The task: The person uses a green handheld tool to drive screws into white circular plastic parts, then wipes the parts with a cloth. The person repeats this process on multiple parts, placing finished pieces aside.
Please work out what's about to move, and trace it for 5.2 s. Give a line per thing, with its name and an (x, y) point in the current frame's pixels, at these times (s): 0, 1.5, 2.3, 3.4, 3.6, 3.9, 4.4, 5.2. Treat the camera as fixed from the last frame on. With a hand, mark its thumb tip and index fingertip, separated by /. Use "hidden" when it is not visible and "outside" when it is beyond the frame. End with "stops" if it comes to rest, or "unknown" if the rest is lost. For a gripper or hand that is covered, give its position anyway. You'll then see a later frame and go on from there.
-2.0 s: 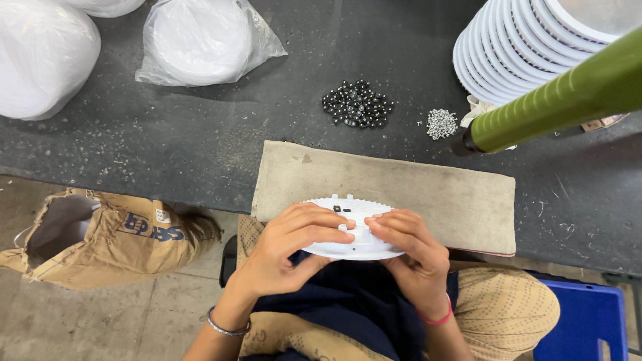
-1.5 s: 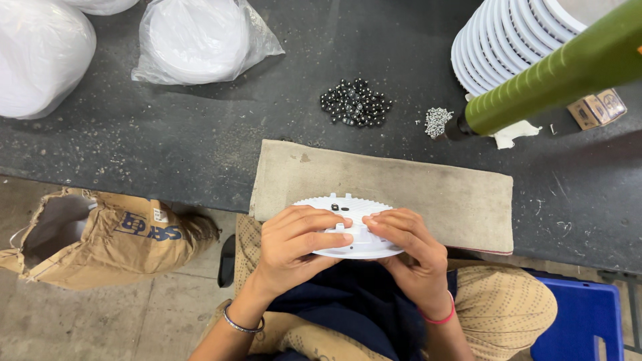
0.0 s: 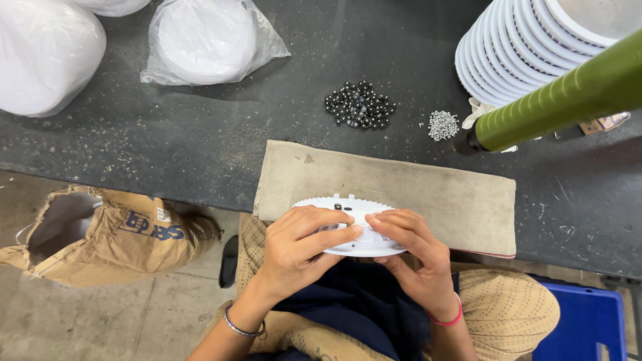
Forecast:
white round plastic housing with cover: (352, 227) (353, 227) (353, 226) (351, 187) (350, 187) (368, 203) (393, 228) (389, 233)
left hand: (344, 247)/(355, 231) (334, 246)/(357, 230) (336, 246)/(357, 230) (343, 192)/(343, 169) (344, 192)/(345, 170) (357, 218)/(367, 198) (371, 242)/(399, 228) (371, 252)/(398, 235)
right hand: (372, 256)/(374, 223) (372, 258)/(375, 224) (373, 254)/(377, 222) (352, 212)/(385, 189) (349, 206)/(384, 193) (361, 212)/(391, 199) (456, 180)/(456, 171) (465, 152)/(466, 144)

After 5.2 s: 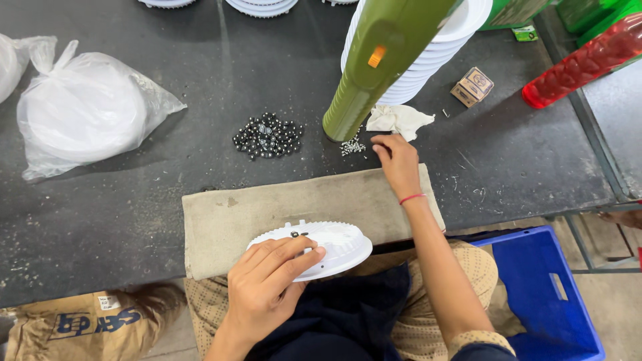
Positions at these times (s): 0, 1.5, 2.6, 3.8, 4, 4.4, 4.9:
white round plastic housing with cover: (311, 250) (304, 257) (294, 255) (305, 240) stops
green electric screwdriver: (381, 50) (381, 50) (381, 50) (381, 50) (403, 35) (504, 141) (478, 218)
left hand: (302, 273)/(316, 249) (292, 277)/(288, 264) (295, 268)/(286, 249) (301, 254)/(294, 240) (305, 246)/(296, 231) (308, 249)/(301, 232) (309, 249)/(306, 232)
right hand: (377, 147)/(375, 140) (342, 248)/(332, 240) (329, 275)/(303, 267) (404, 139)/(441, 114) (348, 101)/(376, 56) (438, 127)/(434, 152) (415, 203)/(416, 208)

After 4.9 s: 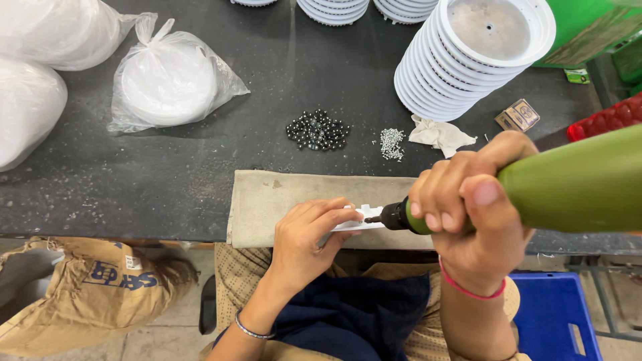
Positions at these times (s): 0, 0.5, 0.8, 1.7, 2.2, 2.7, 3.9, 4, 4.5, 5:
white round plastic housing with cover: (351, 220) (349, 219) (348, 218) (346, 215) (329, 239) (305, 234) (344, 236) (345, 236) (341, 239) (341, 240)
green electric screwdriver: (547, 191) (537, 186) (533, 185) (553, 159) (472, 106) (462, 89) (481, 61) stops
left hand: (351, 231)/(354, 213) (348, 231)/(353, 213) (348, 232)/(354, 213) (348, 225)/(340, 190) (304, 248)/(311, 225) (271, 237)/(277, 217) (342, 249)/(349, 232) (340, 248)/(350, 235) (332, 256)/(339, 245) (333, 257)/(349, 243)
right hand: (484, 181)/(477, 191) (467, 176)/(464, 190) (458, 176)/(456, 192) (438, 165)/(450, 177) (397, 112)/(407, 135) (377, 128)/(390, 126) (365, 245)/(358, 221) (365, 246)/(358, 223) (364, 256)/(352, 230) (361, 266)/(353, 232)

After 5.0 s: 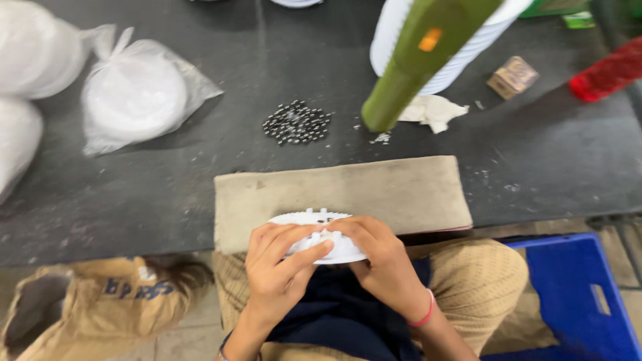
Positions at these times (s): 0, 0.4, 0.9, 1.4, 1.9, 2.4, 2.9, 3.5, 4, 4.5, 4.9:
white round plastic housing with cover: (321, 238) (334, 230) (340, 224) (322, 222) (311, 218) (335, 231) (337, 237) (328, 235) (327, 231) (332, 230) (336, 225)
left hand: (316, 256)/(327, 242) (328, 247)/(334, 229) (322, 241)/(334, 221) (307, 230)/(308, 218) (302, 209)/(304, 205) (317, 242)/(323, 227) (341, 250)/(342, 225) (341, 247)/(337, 221) (339, 241)/(331, 217) (338, 240)/(332, 220) (339, 237)/(333, 222)
right hand: (347, 261)/(333, 228) (395, 153)/(397, 146) (381, 142)/(386, 145) (373, 141)/(377, 143) (368, 143)/(368, 144) (379, 149)/(379, 143) (383, 247)/(372, 240) (374, 244)/(358, 239) (367, 237)/(349, 233) (364, 234)/(345, 230) (382, 209)/(382, 195)

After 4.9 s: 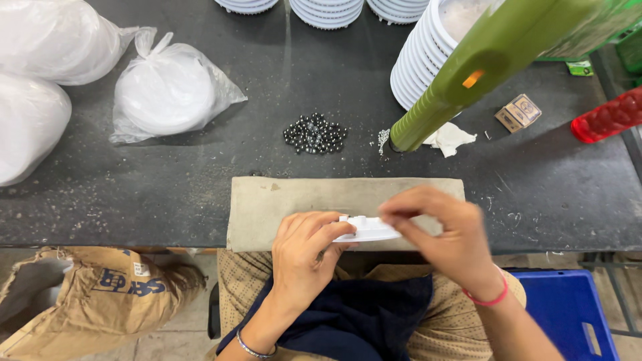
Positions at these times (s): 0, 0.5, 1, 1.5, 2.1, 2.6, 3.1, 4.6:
white round plastic housing with cover: (349, 230) (350, 233) (353, 232) (352, 231) (347, 231) (347, 231) (326, 260) (357, 236)
green electric screwdriver: (476, 65) (472, 64) (563, 210) (558, 206) (547, 209) (553, 168) (460, 67) (331, 54)
left hand: (350, 242)/(347, 227) (348, 242)/(349, 228) (349, 241)/(356, 227) (354, 240)/(359, 226) (352, 240)/(340, 204) (347, 237)/(330, 192) (294, 246)/(301, 224) (307, 210)/(306, 196)
right hand: (394, 219)/(395, 205) (414, 82)/(433, 69) (513, 197)/(509, 196) (500, 194)/(497, 191) (455, 199)/(475, 195) (447, 169)/(462, 173) (402, 80)/(425, 79) outside

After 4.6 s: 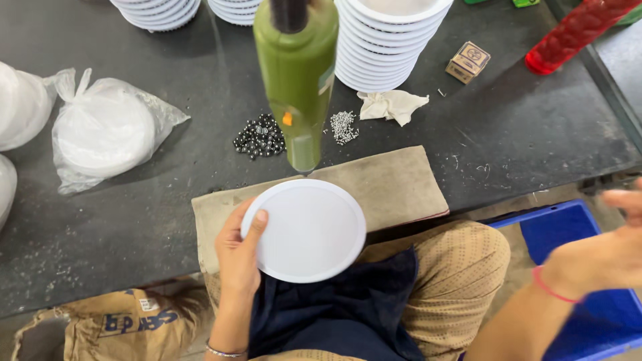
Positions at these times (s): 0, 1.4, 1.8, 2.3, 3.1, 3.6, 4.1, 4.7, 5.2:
white round plastic housing with cover: (304, 231) (419, 188) (517, 136) (535, 129) stops
white round housing with metal plate: (396, 5) (396, 5) (396, 5) (396, 5) (396, 5) outside outside (459, 5) (378, 207)
left hand: (263, 214)/(262, 200) (324, 252)/(330, 229) (330, 330)/(336, 325) (330, 313)/(328, 313) (262, 199)/(249, 185) (262, 191)/(249, 182) (263, 196)/(251, 189) (264, 200)/(252, 186) (297, 206)/(300, 191)
right hand: (639, 240)/(606, 203) (466, 208)/(450, 201) (527, 164)/(523, 156) (546, 152)/(542, 148) (422, 83)/(429, 61) (383, 33)/(389, 18) (398, 13)/(396, 4) (469, 77)/(478, 72) (407, 252)/(396, 240)

